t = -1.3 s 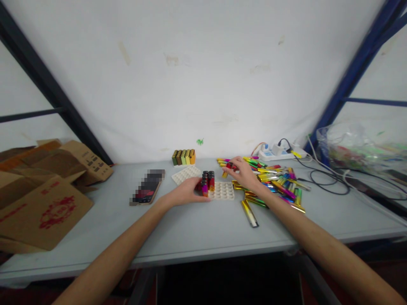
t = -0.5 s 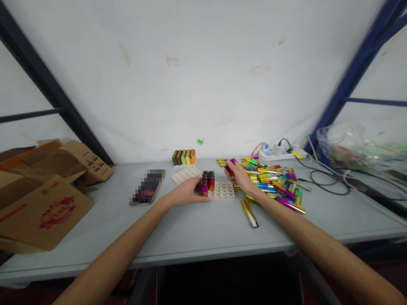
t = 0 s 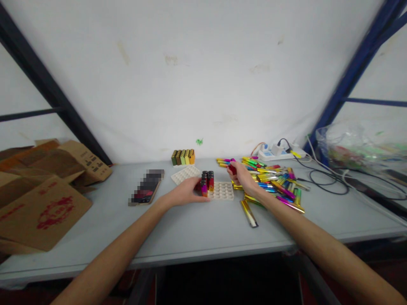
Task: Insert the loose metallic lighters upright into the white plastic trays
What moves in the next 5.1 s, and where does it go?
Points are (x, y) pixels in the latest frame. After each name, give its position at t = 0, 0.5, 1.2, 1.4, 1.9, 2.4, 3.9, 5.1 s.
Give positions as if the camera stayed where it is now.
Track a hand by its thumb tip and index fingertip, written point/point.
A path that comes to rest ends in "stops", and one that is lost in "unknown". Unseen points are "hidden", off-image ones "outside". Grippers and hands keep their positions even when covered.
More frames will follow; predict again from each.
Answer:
magenta and gold lighter: (233, 172) (222, 177) (212, 186) stops
magenta and gold lighter: hidden (227, 165) (227, 165) (227, 165) (228, 166) (227, 168) (226, 169) (225, 174)
right hand: (229, 162)/(233, 173) (218, 171)/(221, 176) (207, 188)/(215, 188) (210, 182)/(217, 184) (232, 173)/(232, 172) (231, 168)/(232, 168) (226, 160)/(222, 169) (219, 167)/(224, 174)

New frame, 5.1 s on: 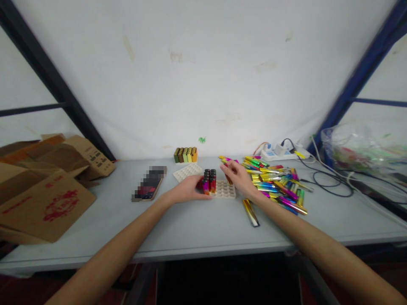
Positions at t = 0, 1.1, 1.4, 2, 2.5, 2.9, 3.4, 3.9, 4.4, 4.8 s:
magenta and gold lighter: (228, 173) (214, 185) (213, 185) stops
magenta and gold lighter: hidden hidden hidden (234, 162) (237, 164) (238, 160) (232, 163) (238, 167) (235, 170) (227, 172)
right hand: (222, 166)/(226, 172) (207, 191)/(220, 186) (207, 192)/(218, 188) (218, 174)/(224, 181) (237, 167)/(237, 165) (241, 163)/(237, 157) (226, 164)/(230, 164) (227, 161)/(235, 173) (225, 165)/(234, 175) (221, 169)/(224, 173)

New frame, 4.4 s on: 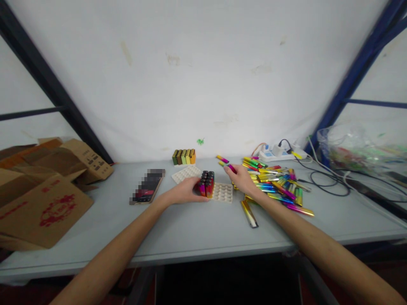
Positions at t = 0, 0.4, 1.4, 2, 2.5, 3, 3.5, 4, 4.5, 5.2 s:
magenta and gold lighter: (233, 171) (225, 173) (219, 179) stops
blue and gold lighter: (222, 164) (222, 164) (222, 164) (222, 164) (229, 172) (227, 169) (230, 172) (229, 169) (234, 169) (230, 170)
right hand: (223, 167)/(232, 176) (220, 170)/(222, 175) (217, 180)/(221, 181) (227, 174)/(224, 174) (233, 176)/(230, 171) (225, 167)/(227, 163) (229, 162)/(225, 161) (225, 164)/(222, 166) (224, 165)/(232, 176) (221, 167)/(223, 172)

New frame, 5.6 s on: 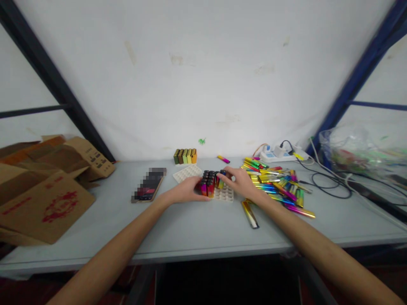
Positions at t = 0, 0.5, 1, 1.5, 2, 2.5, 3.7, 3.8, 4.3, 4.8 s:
magenta and gold lighter: (223, 158) (223, 158) (223, 158) (223, 158) (223, 158) (225, 160) (231, 162) (231, 164) (233, 163) (238, 165)
right hand: (218, 176)/(224, 180) (216, 181)/(221, 179) (216, 181)/(221, 177) (215, 183)/(219, 177) (227, 169)/(225, 165) (225, 170)/(225, 164) (233, 166)/(228, 161) (230, 164)/(231, 159) (232, 158)/(230, 159) (229, 161)/(234, 172)

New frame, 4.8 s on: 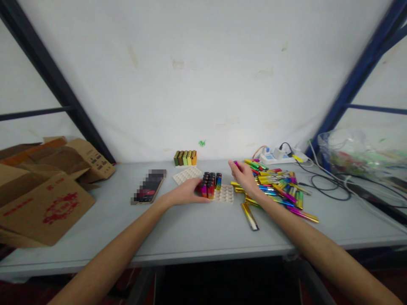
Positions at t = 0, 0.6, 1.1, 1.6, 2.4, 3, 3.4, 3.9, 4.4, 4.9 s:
magenta and gold lighter: (238, 167) (236, 170) (225, 178) (220, 183) stops
right hand: (229, 162)/(235, 174) (226, 165)/(229, 174) (220, 172)/(226, 180) (216, 183)/(222, 181) (217, 186)/(223, 184) (217, 184)/(224, 182) (217, 183)/(227, 184) (217, 182)/(224, 185) (244, 162)/(246, 161) (253, 164)/(252, 160)

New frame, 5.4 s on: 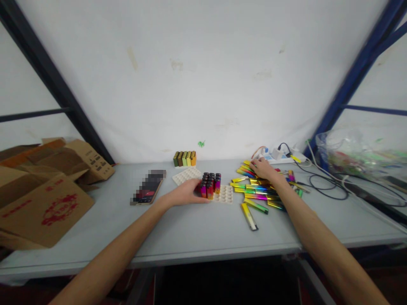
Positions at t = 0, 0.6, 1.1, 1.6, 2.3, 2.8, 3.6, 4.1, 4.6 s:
green and gold lighter: hidden (243, 167) (242, 167) (242, 169) (243, 165) (232, 172) (236, 173) (226, 174) (221, 180)

